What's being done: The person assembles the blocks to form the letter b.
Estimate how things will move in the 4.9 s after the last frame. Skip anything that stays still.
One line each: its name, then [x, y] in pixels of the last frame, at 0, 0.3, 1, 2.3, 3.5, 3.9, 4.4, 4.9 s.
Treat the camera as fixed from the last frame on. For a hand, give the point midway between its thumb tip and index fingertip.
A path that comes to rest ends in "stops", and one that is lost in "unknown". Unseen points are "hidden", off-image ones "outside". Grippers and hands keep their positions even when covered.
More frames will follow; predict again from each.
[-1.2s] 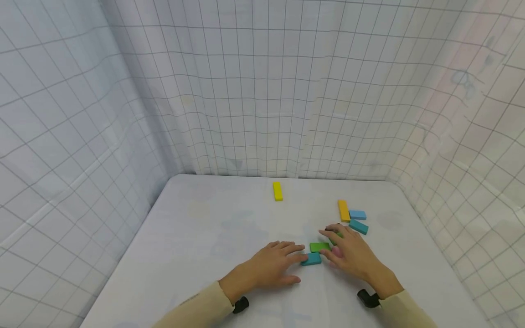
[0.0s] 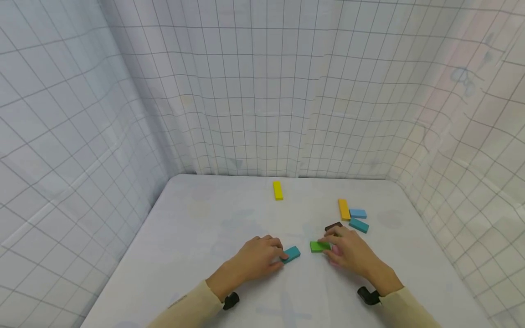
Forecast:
teal block: [290, 254] [282, 252] [276, 252] stops
green block: [320, 246] [320, 246] [320, 246] [320, 246] [319, 245] [317, 244] [313, 240] [305, 235]
left hand: [276, 262] [269, 259] [263, 259] stops
right hand: [313, 248] [313, 249] [314, 248] [312, 248] [309, 247] [308, 245] [304, 242] [296, 236]

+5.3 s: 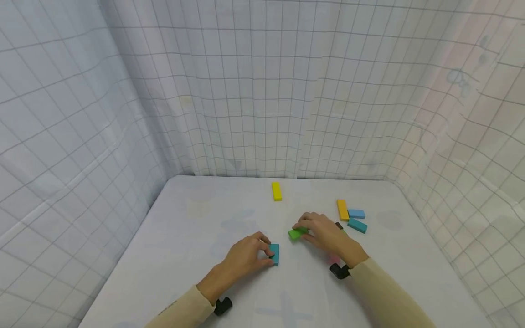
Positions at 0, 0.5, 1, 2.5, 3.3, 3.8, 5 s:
green block: [298, 233] [290, 230] [283, 233] [278, 234] stops
right hand: [290, 233] [281, 231] [275, 233] [268, 232] [266, 235] [266, 235] [269, 219]

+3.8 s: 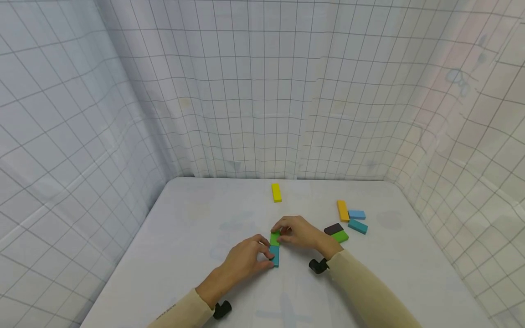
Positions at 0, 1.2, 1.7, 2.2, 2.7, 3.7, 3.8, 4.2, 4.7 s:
yellow block: [276, 193] [276, 193] [276, 193] [276, 193] [276, 194] [277, 201] [277, 202] [276, 205] [277, 209]
right hand: [266, 236] [269, 220] [271, 207] [270, 203] [269, 204] [270, 208] [270, 208] [270, 211] [270, 213]

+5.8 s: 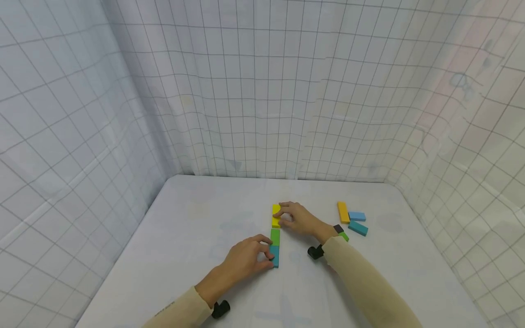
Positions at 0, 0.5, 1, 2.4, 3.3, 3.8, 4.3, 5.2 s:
right hand: [269, 220] [268, 223] [268, 223] [270, 224] [273, 224] [287, 218] [308, 209] [328, 210]

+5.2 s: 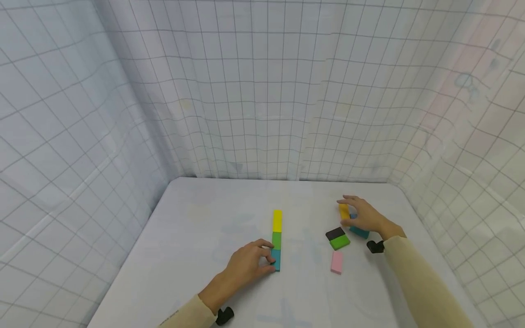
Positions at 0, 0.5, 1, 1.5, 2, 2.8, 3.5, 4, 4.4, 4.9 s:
orange block: [345, 213] [345, 215] [344, 215] [343, 214] [341, 212] [326, 204] [309, 202] [302, 201] [295, 197] [289, 197]
right hand: [330, 213] [331, 218] [332, 218] [330, 217] [329, 212] [313, 206] [297, 207] [289, 204] [283, 200] [277, 199]

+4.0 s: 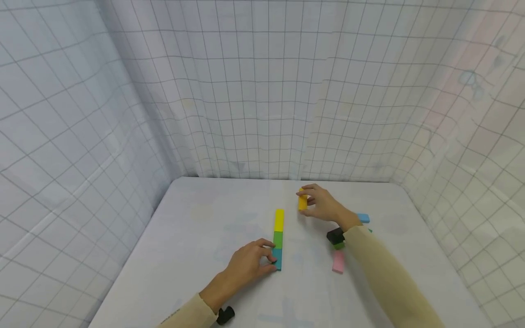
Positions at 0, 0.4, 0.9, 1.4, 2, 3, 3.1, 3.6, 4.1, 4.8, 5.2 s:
orange block: [303, 200] [296, 196] [290, 196] [285, 197] [282, 198] stops
right hand: [290, 203] [285, 199] [279, 199] [273, 199] [271, 199] [270, 202] [269, 202] [270, 203] [270, 203] [274, 202] [278, 204]

